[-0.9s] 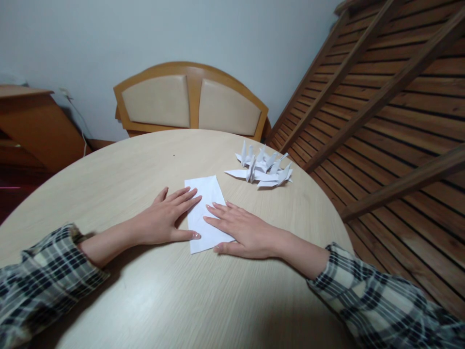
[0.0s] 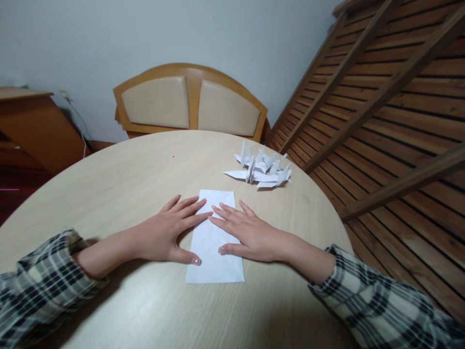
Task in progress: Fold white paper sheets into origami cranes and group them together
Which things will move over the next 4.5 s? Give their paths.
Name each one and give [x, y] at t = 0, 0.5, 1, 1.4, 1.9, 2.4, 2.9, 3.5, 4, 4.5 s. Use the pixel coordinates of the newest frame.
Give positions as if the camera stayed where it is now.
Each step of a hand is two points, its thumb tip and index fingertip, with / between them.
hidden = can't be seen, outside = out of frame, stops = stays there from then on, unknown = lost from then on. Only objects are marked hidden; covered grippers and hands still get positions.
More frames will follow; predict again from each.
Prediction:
white paper sheet: [216, 236] [217, 238] [217, 239] [216, 238] [215, 235] [213, 236] [215, 234] [219, 233] [220, 233] [218, 223]
right hand: [217, 255]/[208, 218] [217, 236]/[214, 205] [222, 221]/[222, 197] [239, 214]/[223, 208] [236, 224]/[229, 224] [233, 226]/[228, 227] [234, 222]/[228, 222] [237, 221]/[231, 222] [237, 223]/[229, 224] [246, 227]/[230, 209]

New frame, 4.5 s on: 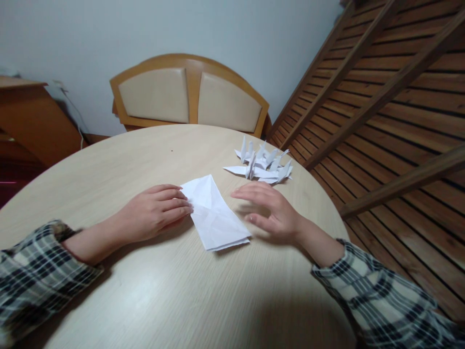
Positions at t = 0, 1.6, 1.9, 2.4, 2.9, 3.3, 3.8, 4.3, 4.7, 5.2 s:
white paper sheet: [214, 214] [207, 206] [207, 208] [206, 206] stops
left hand: [182, 212]/[197, 213] [187, 222]/[202, 219] [187, 223]/[198, 224] [190, 221]/[197, 221] [190, 222]/[198, 216] [190, 221]/[198, 217] [190, 222]/[207, 209] [190, 222]/[207, 215] [196, 220]/[205, 213] [195, 221]/[204, 213]

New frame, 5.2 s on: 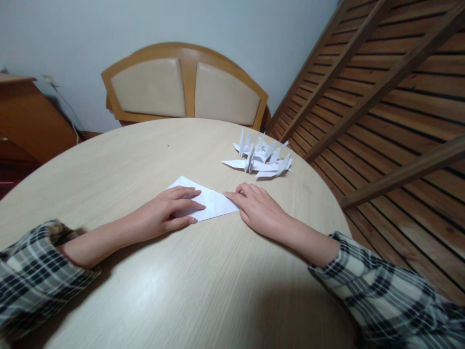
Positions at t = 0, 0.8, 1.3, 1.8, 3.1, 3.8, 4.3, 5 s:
white paper sheet: [203, 201] [202, 200] [201, 200] [197, 195] [193, 173] [203, 195] [205, 202] [206, 203]
left hand: [194, 218]/[204, 210] [192, 218]/[201, 211] [194, 224]/[201, 208] [192, 217]/[196, 210] [169, 176]/[171, 183] [186, 193]/[190, 194] [177, 190]/[184, 176] [186, 208]/[197, 197]
right hand: [242, 205]/[223, 196] [244, 205]/[230, 198] [234, 208]/[227, 208] [233, 205]/[227, 207] [238, 197]/[237, 158] [230, 213]/[212, 202] [233, 213]/[214, 209] [230, 219]/[219, 216]

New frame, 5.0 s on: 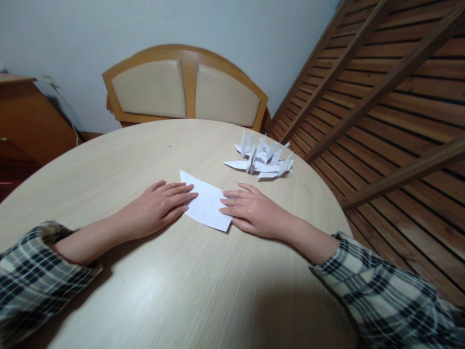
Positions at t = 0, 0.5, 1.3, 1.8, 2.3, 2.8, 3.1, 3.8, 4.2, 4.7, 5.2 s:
left hand: [186, 208]/[197, 197] [187, 208]/[191, 205] [188, 210]/[191, 207] [188, 211]/[191, 208] [189, 209]/[190, 207] [193, 209]/[189, 205] [192, 209]/[192, 200] [191, 208]/[200, 199] stops
right hand: [230, 219]/[219, 216] [232, 213]/[224, 215] [231, 202]/[224, 199] [234, 201]/[229, 200] [233, 204]/[218, 199] [229, 204]/[217, 202] [228, 204]/[218, 203] [232, 203]/[226, 201] [235, 202]/[233, 203] [240, 201]/[241, 205] [237, 196]/[240, 203]

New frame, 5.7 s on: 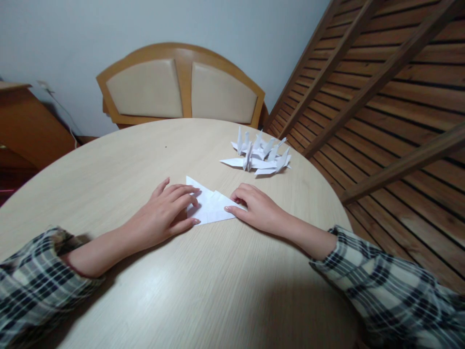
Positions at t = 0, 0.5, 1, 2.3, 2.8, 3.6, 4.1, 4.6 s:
white paper sheet: [209, 205] [209, 204] [207, 195] [206, 201] [209, 204] [211, 211] [204, 186] [202, 168]
left hand: [198, 220]/[196, 209] [197, 215]/[188, 187] [198, 213]/[197, 185] [191, 199]/[196, 200] [196, 200]/[196, 203] [199, 201]/[186, 204] [191, 180]/[187, 166] [208, 193]/[191, 160]
right hand: [226, 208]/[232, 208] [223, 210]/[234, 215] [224, 212]/[230, 212] [220, 200]/[218, 190] [218, 204]/[215, 199] [205, 222]/[199, 208] [195, 194]/[186, 186] [193, 179]/[193, 176]

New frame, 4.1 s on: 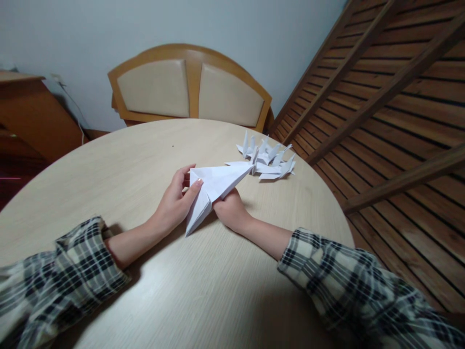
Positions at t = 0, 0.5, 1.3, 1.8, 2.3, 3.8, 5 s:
white paper sheet: [211, 187] [211, 170] [201, 176] [183, 183] [194, 178] [223, 185] [224, 190]
left hand: [200, 181]/[197, 167] [217, 195]/[200, 162] [190, 184]/[195, 157] unknown
right hand: [203, 194]/[195, 187] [201, 180]/[201, 177] [198, 190]/[193, 171] [198, 195]/[195, 155] [210, 186]/[202, 156] [210, 169]/[204, 172] unknown

